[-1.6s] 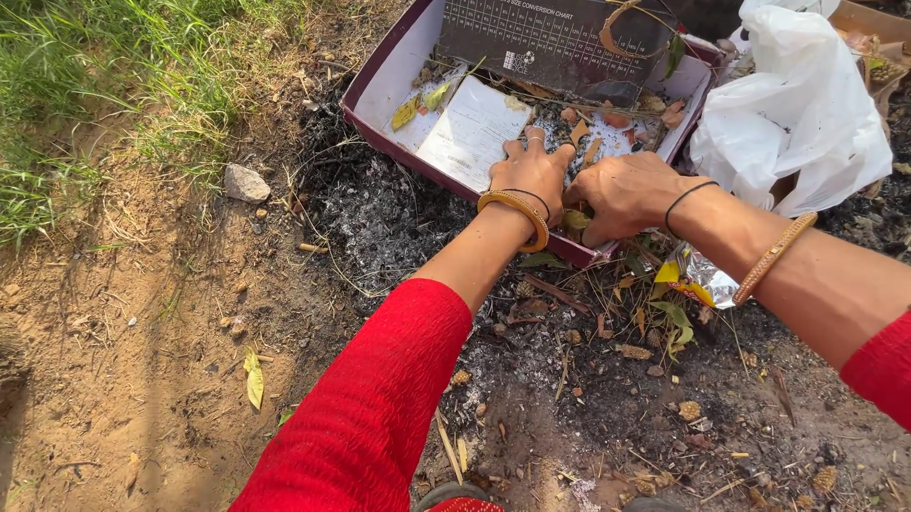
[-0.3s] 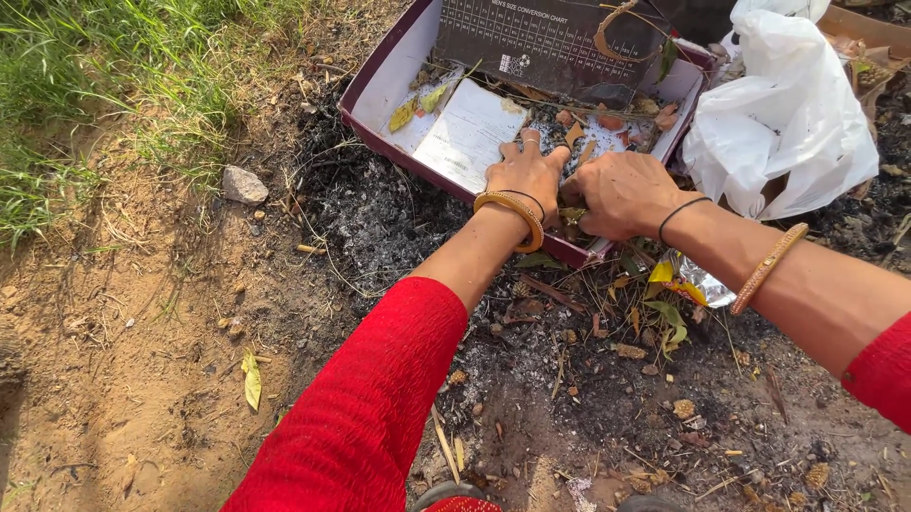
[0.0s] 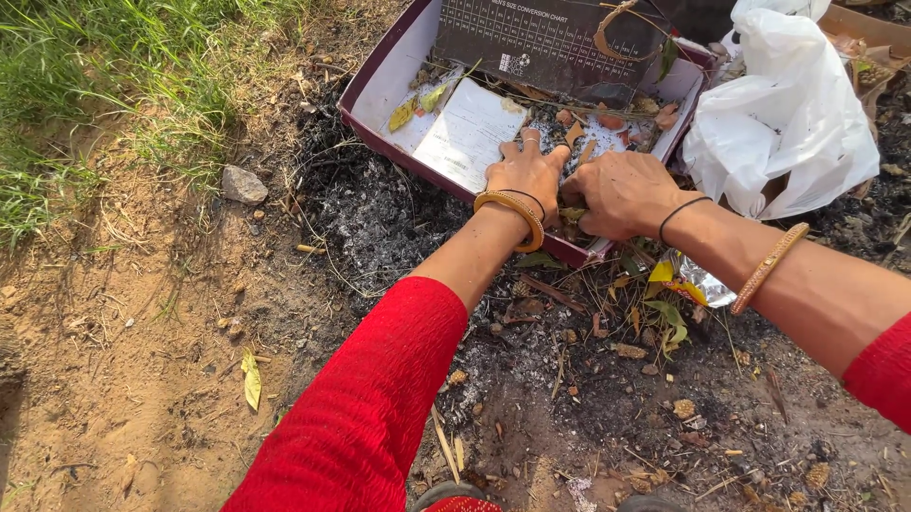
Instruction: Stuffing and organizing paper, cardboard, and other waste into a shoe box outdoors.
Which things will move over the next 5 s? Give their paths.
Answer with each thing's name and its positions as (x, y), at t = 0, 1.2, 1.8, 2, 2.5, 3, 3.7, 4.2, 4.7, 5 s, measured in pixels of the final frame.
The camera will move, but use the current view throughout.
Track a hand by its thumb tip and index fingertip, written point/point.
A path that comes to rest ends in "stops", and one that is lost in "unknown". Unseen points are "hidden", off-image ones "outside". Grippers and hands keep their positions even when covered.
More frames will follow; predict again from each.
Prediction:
folded white and yellow paper: (471, 132) (471, 132) (471, 132) (470, 131) (481, 126) (486, 130) (601, 110) (598, 92) (594, 75) (585, 102)
left hand: (548, 218)/(559, 161) (546, 178)/(553, 173) (540, 184)/(534, 147) (529, 186)/(512, 150) (533, 186)/(495, 133) (521, 177)/(504, 161) (582, 138)/(599, 107) (565, 203)/(558, 169) (550, 196)/(539, 155) (544, 184)/(534, 163)
right hand: (592, 217)/(581, 210) (606, 171)/(594, 139) (588, 232)/(572, 199) (598, 222)/(577, 208) (594, 225)/(581, 196) (585, 202)/(581, 175) (595, 131)/(604, 110) unknown

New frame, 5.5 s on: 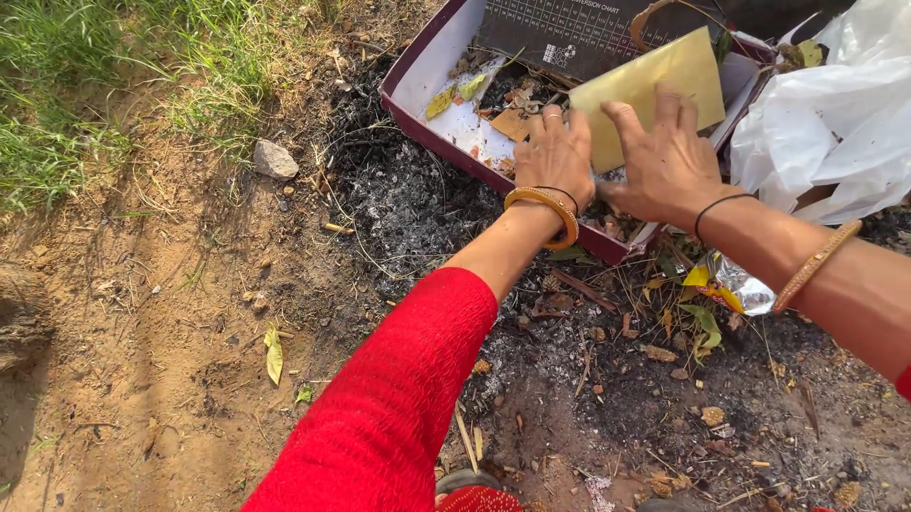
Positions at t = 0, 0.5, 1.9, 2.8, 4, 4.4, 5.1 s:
folded white and yellow paper: (648, 97) (648, 92) (766, 32) (760, 61) stops
left hand: (582, 167)/(574, 129) (557, 131)/(491, 81) (619, 221)/(626, 157) (602, 192)/(596, 160) (599, 204)/(595, 199) (696, 113)/(681, 101) (653, 147)/(631, 101)
right hand: (603, 192)/(607, 115) (604, 180)/(608, 109) (769, 71)/(813, 34) (618, 245)/(633, 189) (619, 223)/(611, 197) (701, 130)/(690, 91) (665, 172)/(661, 131)

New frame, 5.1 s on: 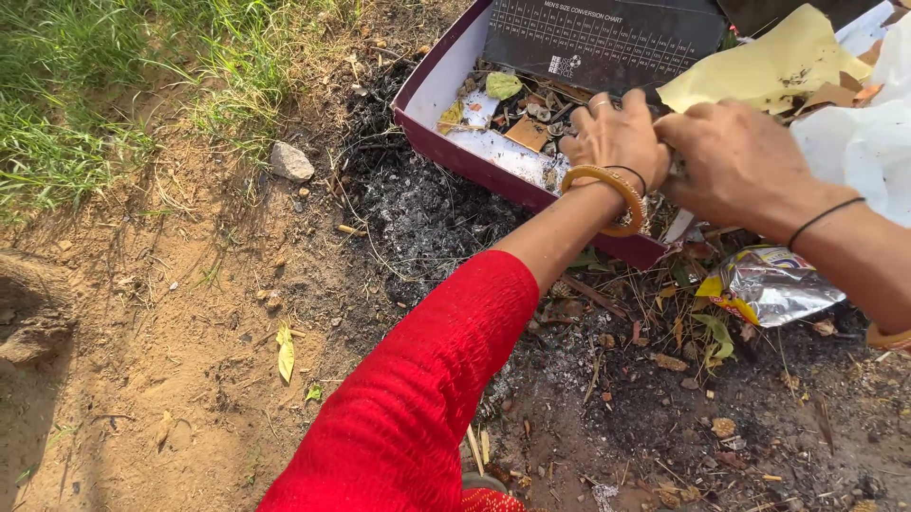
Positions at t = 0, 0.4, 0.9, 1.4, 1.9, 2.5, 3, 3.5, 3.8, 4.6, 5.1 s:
pale green leaf: (503, 85) (503, 85) (503, 85) (528, 50) (549, 89) stops
left hand: (659, 147)/(638, 101) (615, 161)/(577, 101) (573, 110)/(537, 62) (571, 111)/(575, 89) (633, 116)/(629, 106) (765, 120)/(764, 86) (596, 201)/(584, 159) (612, 206)/(604, 193) (620, 203)/(616, 191) (785, 106)/(803, 71) (615, 191)/(597, 115)
right hand: (670, 171)/(667, 131) (609, 173)/(631, 106) (588, 126)/(590, 86) (594, 125)/(589, 101) (622, 149)/(628, 121) (802, 111)/(841, 64) (614, 205)/(618, 145) (635, 223)/(626, 224) (630, 227)/(622, 210) (852, 93)/(844, 59) (626, 197)/(632, 143)

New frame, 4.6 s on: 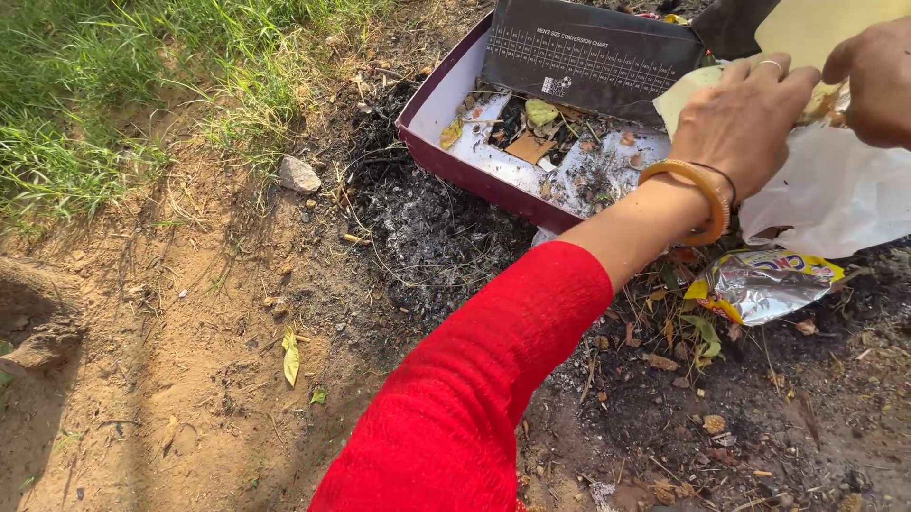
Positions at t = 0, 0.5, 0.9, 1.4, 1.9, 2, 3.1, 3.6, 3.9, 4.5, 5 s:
pale green leaf: (541, 111) (541, 111) (541, 111) (551, 98) (549, 109) hidden hidden (791, 135) stops
left hand: (776, 122)/(791, 88) (614, 206)/(594, 132) (579, 187)/(573, 132) (544, 136)/(538, 129) (554, 140)/(554, 126) (561, 146)/(560, 123) (684, 161)/(680, 149) (763, 140)/(742, 100) (628, 208)/(616, 198) (631, 210)/(635, 197) (729, 156)/(727, 112)
right hand: (844, 107)/(834, 74) (624, 212)/(629, 160) (595, 192)/(586, 140) (564, 148)/(566, 124) (575, 143)/(570, 133) (578, 151)/(572, 139) (679, 186)/(680, 144) (816, 160)/(816, 135) (640, 224)/(648, 192) (638, 245)/(626, 236) (725, 198)/(718, 146)

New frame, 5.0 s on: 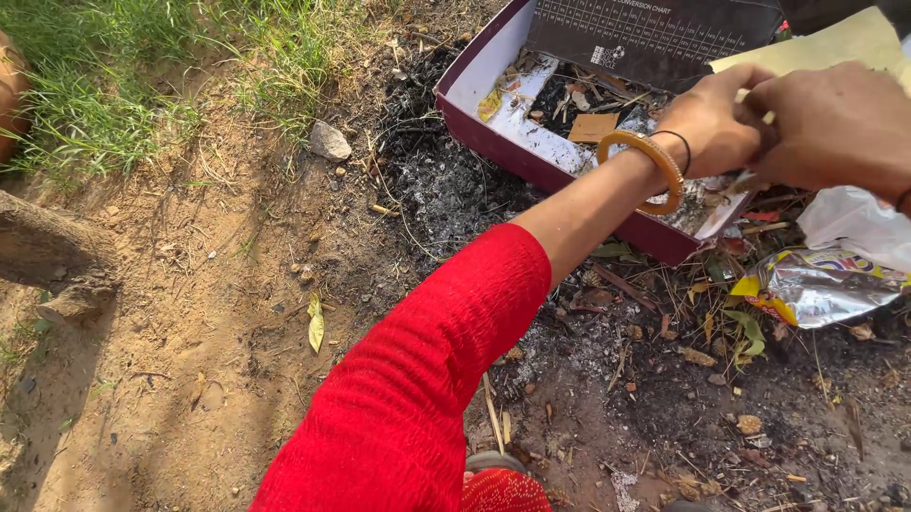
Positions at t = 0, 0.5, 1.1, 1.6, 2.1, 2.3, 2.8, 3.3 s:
small brown cardboard piece: (594, 128) (594, 128) hidden hidden (839, 25) (835, 58) (826, 133) (826, 133)
left hand: (772, 139)/(774, 92) (713, 157)/(708, 120) (624, 165)/(607, 105) (601, 113)/(600, 107) (811, 64)/(813, 43) (894, 127)/(910, 90) (651, 179)/(634, 141) (599, 166)/(585, 152)
right hand: (762, 185)/(759, 129) (722, 191)/(742, 147) (664, 148)/(662, 98) (633, 158)/(629, 150) (837, 67)/(833, 51) (847, 70)/(846, 45) (657, 193)/(663, 153) (613, 195)/(616, 197)

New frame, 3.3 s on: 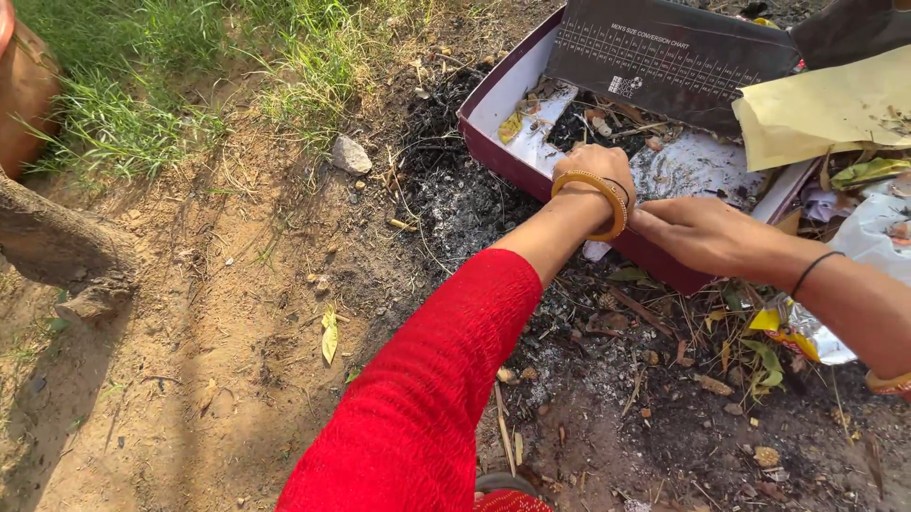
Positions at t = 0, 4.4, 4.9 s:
maroon shoe box: (641, 142) (709, 87) (724, 50)
white plastic bag: (875, 242) hidden (887, 199)
left hand: (620, 194)/(606, 180) outside (746, 35)/outside

